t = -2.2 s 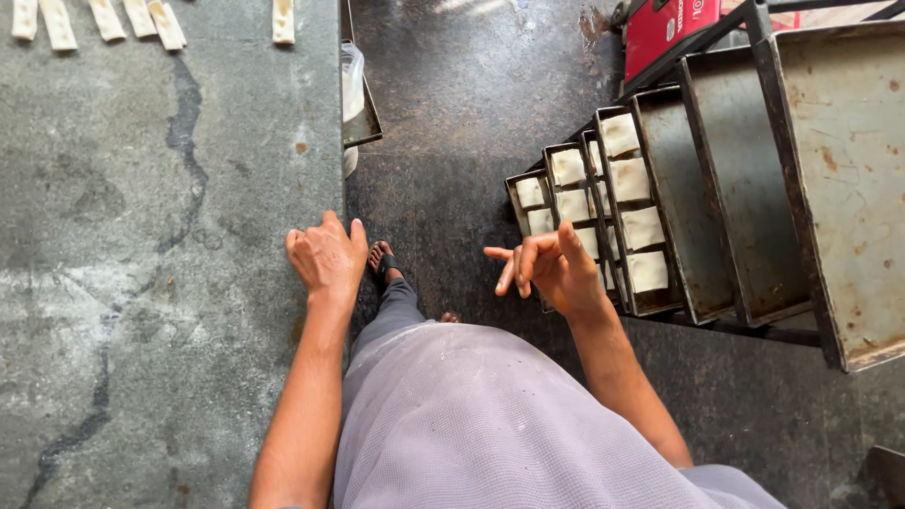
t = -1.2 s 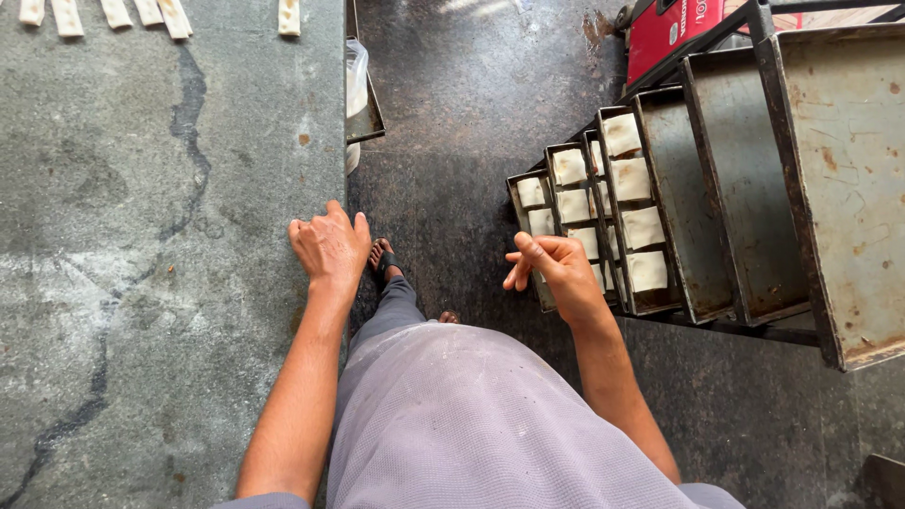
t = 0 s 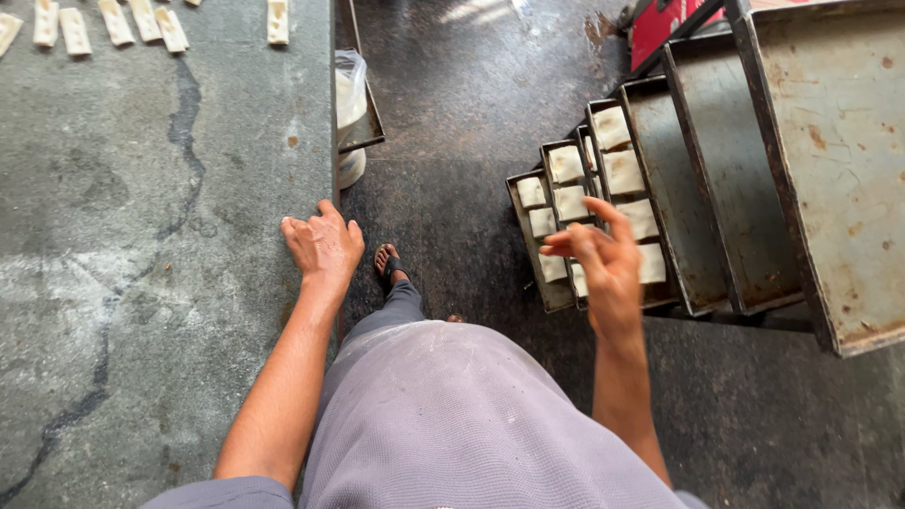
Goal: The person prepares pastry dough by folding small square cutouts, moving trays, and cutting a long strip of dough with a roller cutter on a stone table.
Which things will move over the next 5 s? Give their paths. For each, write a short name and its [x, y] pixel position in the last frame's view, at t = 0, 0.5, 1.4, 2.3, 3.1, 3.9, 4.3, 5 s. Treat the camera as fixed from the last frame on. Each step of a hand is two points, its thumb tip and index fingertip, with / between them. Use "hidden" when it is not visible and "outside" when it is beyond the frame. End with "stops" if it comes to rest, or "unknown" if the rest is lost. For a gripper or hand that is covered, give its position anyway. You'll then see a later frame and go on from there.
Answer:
left hand: [352, 223]/[323, 213] [351, 223]/[321, 207] [346, 211]/[322, 209] [340, 214]/[324, 206] [275, 170]/[255, 174] [295, 143]/[301, 156] [113, 155]/[154, 148] [283, 151]/[283, 122]

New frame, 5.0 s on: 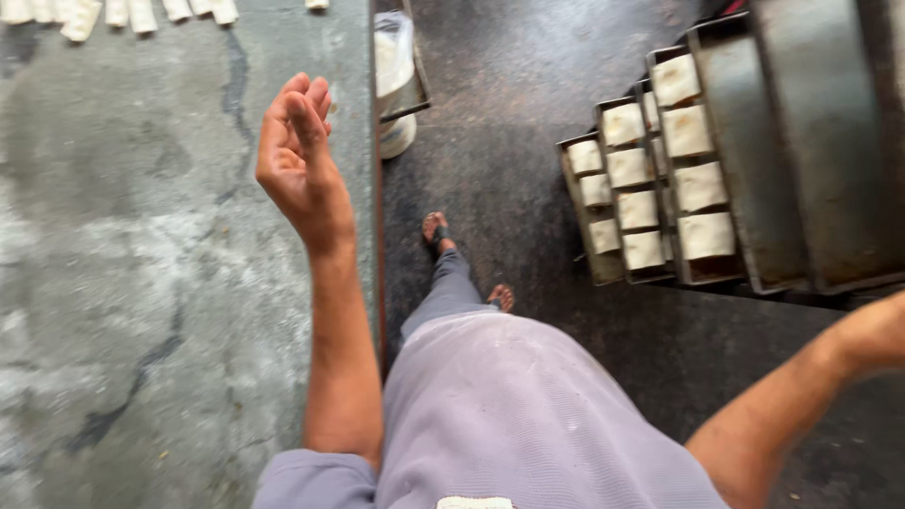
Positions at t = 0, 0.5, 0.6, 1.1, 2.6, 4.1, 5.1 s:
left hand: [299, 105]/[306, 78] [369, 90]/[357, 62] [359, 101]/[351, 70] [332, 151]/[214, 157] [381, 191]/[321, 147] [389, 198]/[338, 154] [393, 209]/[342, 150]
right hand: outside [594, 124]/[589, 67] [604, 126]/[597, 66] [440, 207]/[444, 132] [526, 185]/[514, 151] [490, 220]/[480, 210] [712, 172]/[807, 137]

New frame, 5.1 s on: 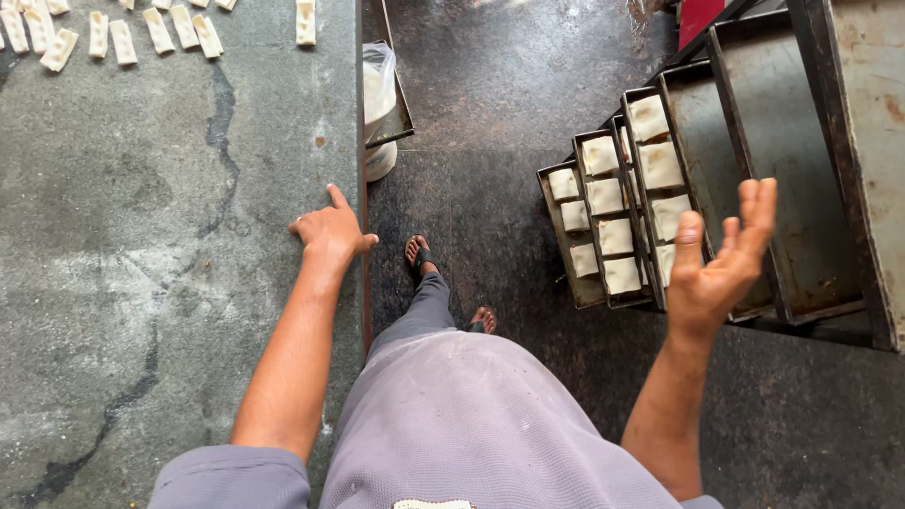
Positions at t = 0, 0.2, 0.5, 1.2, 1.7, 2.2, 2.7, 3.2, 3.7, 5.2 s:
metal rack of baking trays: [756, 184] [756, 184] [756, 184] [756, 184] [756, 184] [756, 184] [756, 184] [828, 160] [812, 172] [772, 138]
left hand: [377, 240]/[325, 182] [377, 237]/[324, 179] [364, 229]/[321, 181] [363, 204]/[325, 184] [370, 203]/[322, 180] [381, 197]/[327, 183] [632, 154]/[590, 105] outside outside [602, 26]/[608, 4]
right hand: [683, 213]/[765, 183] [601, 224]/[652, 182] [510, 212]/[540, 152] outside outside/[640, 42] outside/[834, 187] outside outside outside outside

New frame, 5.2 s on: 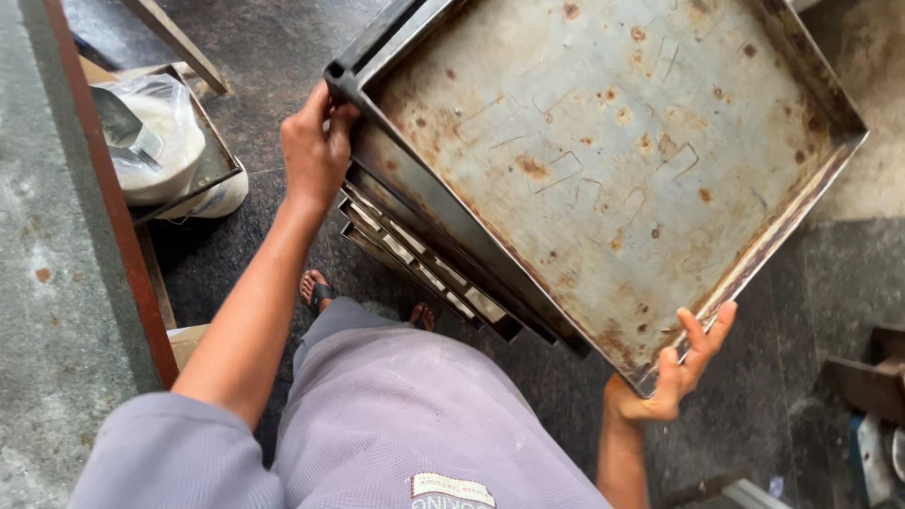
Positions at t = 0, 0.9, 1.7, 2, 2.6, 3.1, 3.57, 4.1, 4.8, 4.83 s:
metal rack of baking trays: [566, 184] [214, 120] stops
left hand: [350, 102]/[348, 78] outside outside outside outside outside outside outside outside outside
right hand: [663, 361]/[674, 329] [138, 17]/outside outside outside outside outside outside outside [102, 103]/[126, 63] [76, 119]/[99, 80]

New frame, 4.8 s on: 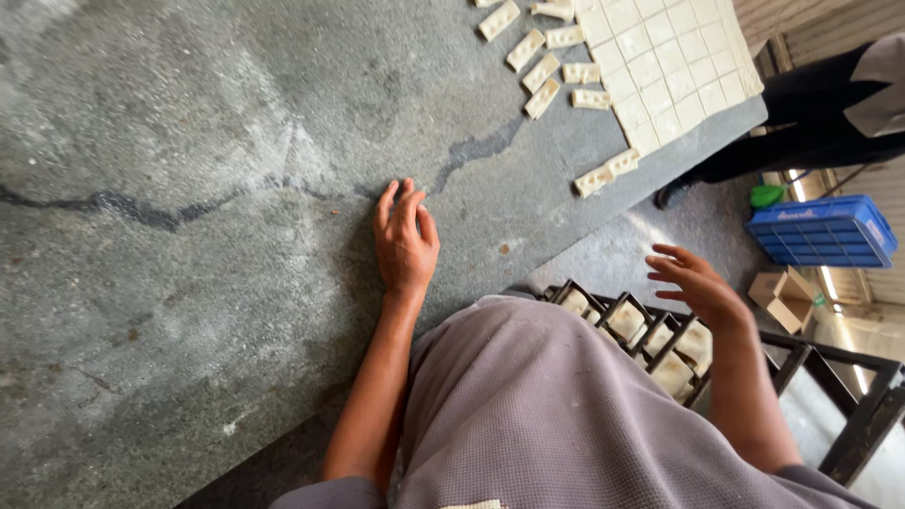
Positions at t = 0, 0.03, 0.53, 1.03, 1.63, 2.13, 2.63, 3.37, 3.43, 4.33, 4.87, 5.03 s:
long strip of dough: hidden hidden hidden hidden hidden hidden hidden [873, 102] [886, 115] [656, 103] [542, 107] [426, 147]
left hand: [421, 206]/[420, 193] [421, 206]/[420, 193] [419, 206]/[417, 193] [414, 201]/[415, 189] [390, 195]/[382, 189] unknown
right hand: [649, 263]/[658, 248] [644, 261]/[649, 241] [713, 445]/[663, 424] [616, 248]/[585, 221] outside unknown

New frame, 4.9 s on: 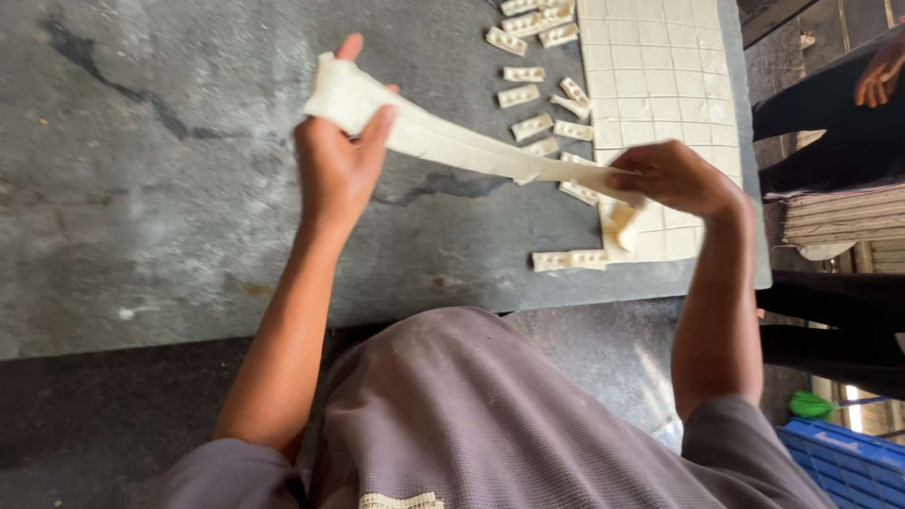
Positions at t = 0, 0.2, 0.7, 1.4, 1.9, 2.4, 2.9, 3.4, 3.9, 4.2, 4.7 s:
long strip of dough: [488, 156] [380, 150] [252, 150] [251, 153] [295, 148] [290, 150] [306, 144] [315, 144] [271, 145] [265, 144] [244, 147]
left hand: [384, 112]/[354, 48] [259, 115]/[202, 57] [101, 164]/[59, 142] [119, 196]/[122, 189] [179, 219]/[167, 205] [189, 217]/[178, 202] [149, 172]/[121, 136] [168, 194]/[155, 186] [92, 213]/[76, 202] [94, 219]/[95, 195] [84, 222]/[84, 224]
right hand: [610, 182]/[605, 174] [502, 162]/[502, 155] [383, 135]/[383, 116] [412, 147]/[411, 138] [421, 115]/[431, 108] [458, 165]/[471, 154] [496, 104]/[513, 92] [412, 166]/[427, 151] [425, 175]/[436, 162] [404, 186]/[414, 173] [378, 191]/[387, 181]

